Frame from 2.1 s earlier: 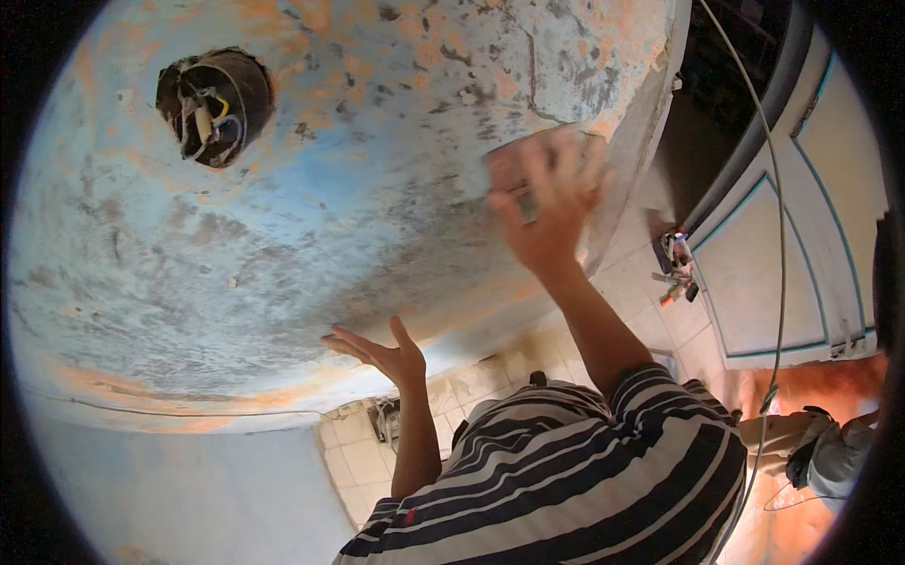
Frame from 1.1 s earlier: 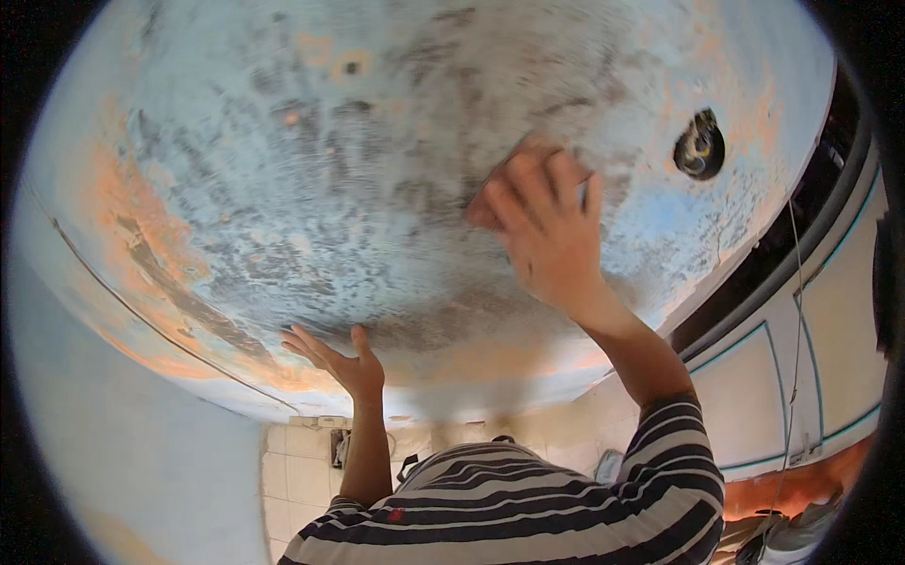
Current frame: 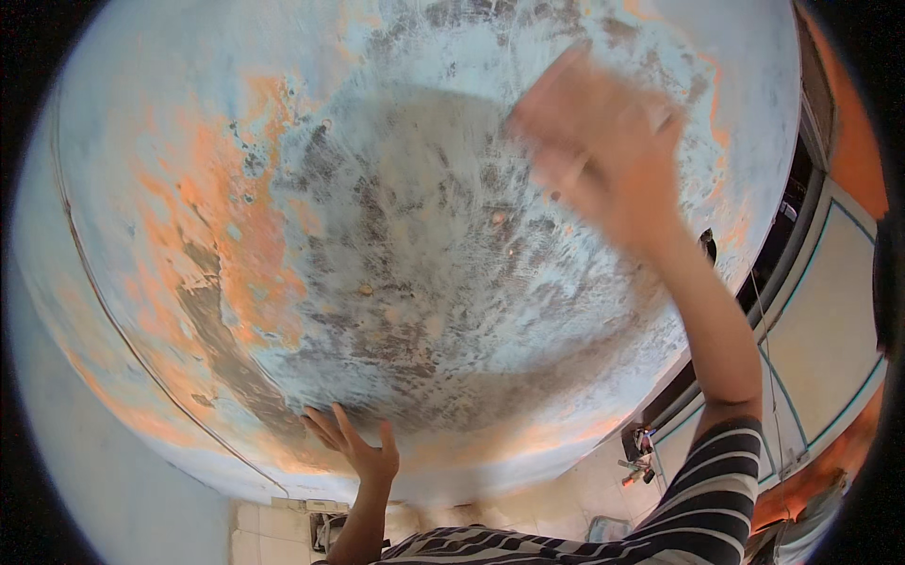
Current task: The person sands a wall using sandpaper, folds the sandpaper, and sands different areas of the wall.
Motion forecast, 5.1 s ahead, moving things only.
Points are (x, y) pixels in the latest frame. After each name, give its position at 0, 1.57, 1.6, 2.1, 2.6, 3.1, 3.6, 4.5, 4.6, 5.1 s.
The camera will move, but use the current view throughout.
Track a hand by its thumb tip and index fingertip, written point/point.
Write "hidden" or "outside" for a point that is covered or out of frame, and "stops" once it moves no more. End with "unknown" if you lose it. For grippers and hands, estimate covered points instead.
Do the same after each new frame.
folded reddish-brown sandpaper: (573, 106) (666, 318) (687, 314) (705, 268) (725, 244) (742, 239) (746, 252) (580, 416) (555, 435) (458, 470)
left hand: (384, 419)/(334, 401) (521, 424)/(494, 395) (525, 422)/(497, 395) (553, 396)/(525, 383) (568, 387)/(536, 379) (572, 391)/(546, 380) (580, 394)/(551, 380) (530, 440)/(521, 411) (526, 452)/(517, 424) (451, 479)/(438, 466)
right hand: (560, 159)/(550, 113) (643, 331)/(662, 309) (656, 324)/(676, 304) (700, 272)/(713, 250) (713, 251)/(732, 230) (728, 242)/(744, 226) (726, 253)/(742, 237) (616, 398)/(581, 393) (590, 419)/(555, 414) (480, 473)/(465, 468)

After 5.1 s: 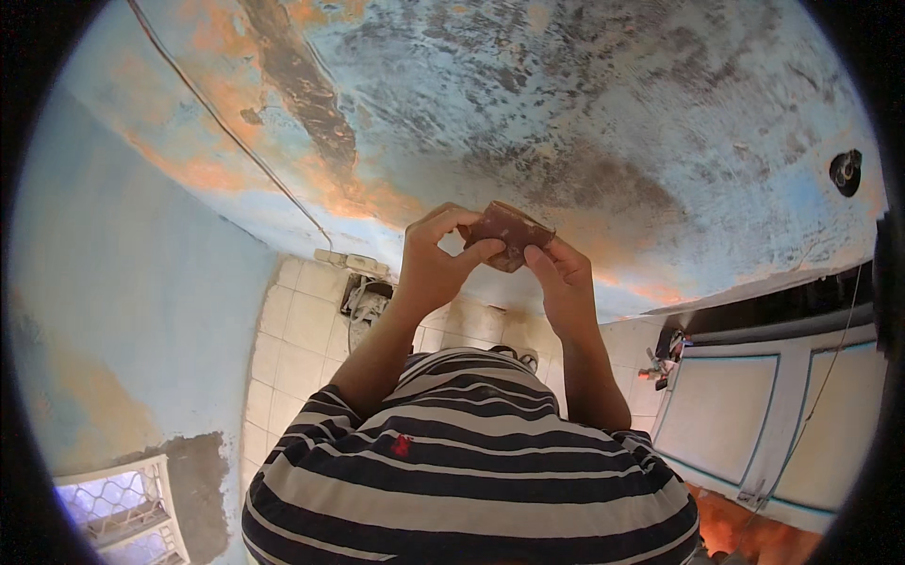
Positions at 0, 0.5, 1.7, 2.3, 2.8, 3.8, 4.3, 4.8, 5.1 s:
folded reddish-brown sandpaper: (506, 234) (543, 230) (242, 85) (278, 64) (288, 95) (257, 80) (296, 114) outside outside
left hand: (494, 241)/(486, 219) (534, 233)/(529, 230) (259, 107)/(227, 68) (325, 65)/(270, 31) (338, 99)/(281, 65) (304, 77)/(253, 51) (328, 120)/(293, 83) outside (330, 13)/outside
right hand: (530, 248)/(516, 238) (565, 234)/(559, 225) (521, 133)/(571, 101) (509, 113)/(559, 94) (448, 104)/(499, 77) (446, 113)/(473, 88) (445, 114)/(470, 89) (438, 111)/(464, 86) (488, 122)/(522, 100)

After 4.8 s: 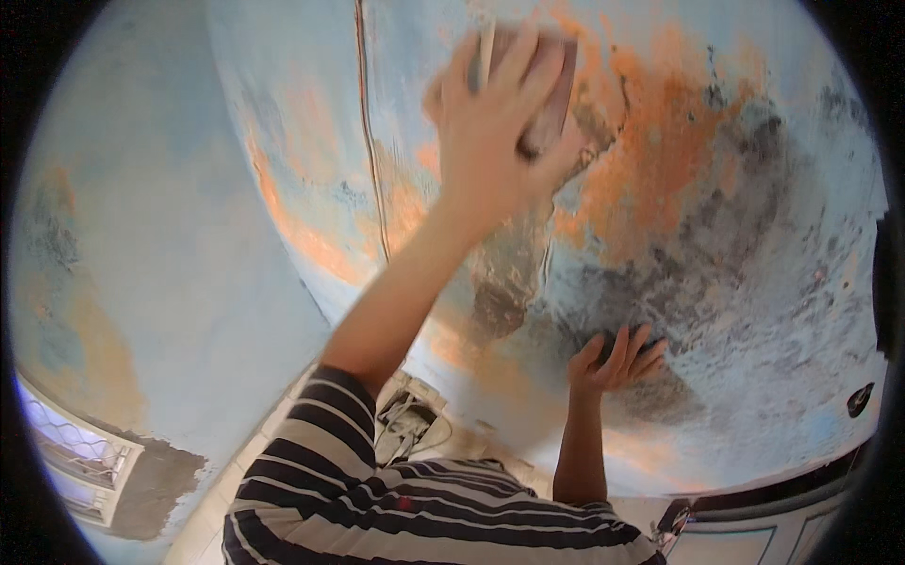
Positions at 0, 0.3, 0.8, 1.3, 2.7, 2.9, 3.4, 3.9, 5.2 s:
folded reddish-brown sandpaper: (526, 88) (528, 175) (553, 70) (672, 60) (750, 9) (755, 150) hidden hidden hidden
left hand: (577, 148)/(555, 70) (574, 230)/(552, 155) (585, 132)/(599, 81) (685, 165)/(719, 97) (758, 91)/(774, 50) (723, 141)/(773, 116) unknown
right hand: (598, 336)/(626, 321) (629, 355)/(660, 344) (662, 367)/(699, 359) (756, 375)/(786, 358) (773, 333)/(804, 310) (838, 237)/(864, 210) unknown

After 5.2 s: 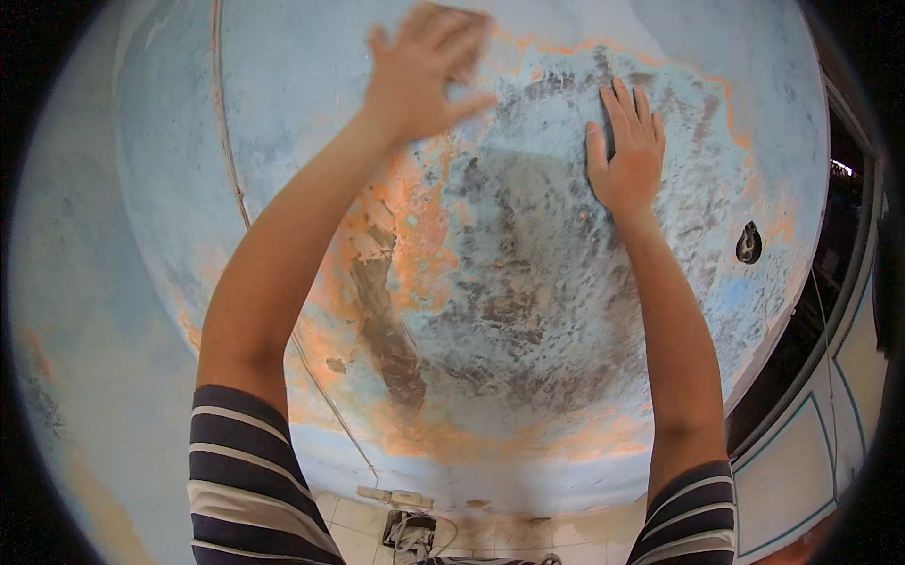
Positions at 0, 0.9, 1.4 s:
folded reddish-brown sandpaper: (452, 42) (497, 71) (461, 48)
left hand: (474, 92)/(470, 33) (507, 120)/(526, 66) (496, 88)/(483, 27)
right hand: (595, 126)/(601, 93) (617, 121)/(616, 80) (609, 121)/(612, 81)

